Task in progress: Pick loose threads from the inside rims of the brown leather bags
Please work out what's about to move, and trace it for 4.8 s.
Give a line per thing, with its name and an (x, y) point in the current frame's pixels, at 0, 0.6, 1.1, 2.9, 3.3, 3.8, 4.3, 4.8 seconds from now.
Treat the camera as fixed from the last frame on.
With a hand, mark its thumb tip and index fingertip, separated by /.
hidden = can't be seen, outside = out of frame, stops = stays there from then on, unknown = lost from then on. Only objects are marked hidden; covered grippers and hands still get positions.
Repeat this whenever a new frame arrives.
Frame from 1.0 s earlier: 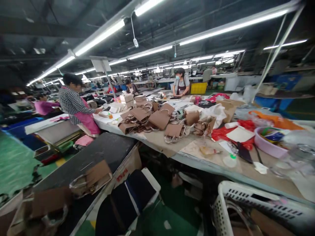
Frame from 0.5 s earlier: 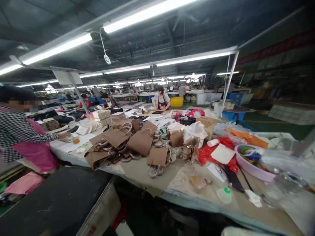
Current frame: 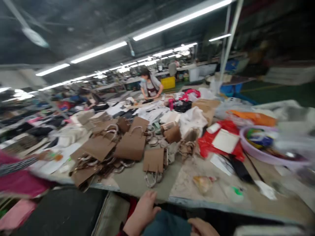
small brown leather handbag: (154, 161) (155, 156) (152, 156) (145, 166) (141, 173) (141, 171) (139, 175) (138, 183)
left hand: (156, 210)/(157, 196) (151, 184)/(158, 171) (131, 162)/(135, 156) (119, 159)/(122, 154) (120, 179)/(126, 168) (130, 172)/(133, 163) (126, 172)/(129, 170) (137, 166)/(139, 156)
right hand: (182, 223)/(181, 217) (158, 172)/(162, 167) (160, 172)/(160, 171) unknown

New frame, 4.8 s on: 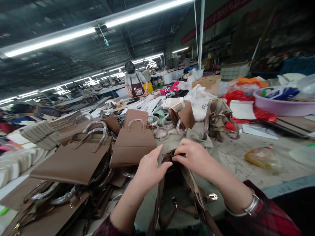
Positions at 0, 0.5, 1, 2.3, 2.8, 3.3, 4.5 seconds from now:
small brown leather handbag: (179, 193) (181, 190) (187, 191) (188, 186) (184, 187) (180, 188) (188, 189)
left hand: (168, 162)/(163, 146) (163, 159)/(168, 160) (164, 158)/(172, 155) (171, 152)/(170, 155) unknown
right hand: (175, 156)/(175, 159) (179, 161)/(177, 153) (192, 164)/(180, 162) (181, 151)/(182, 158) unknown

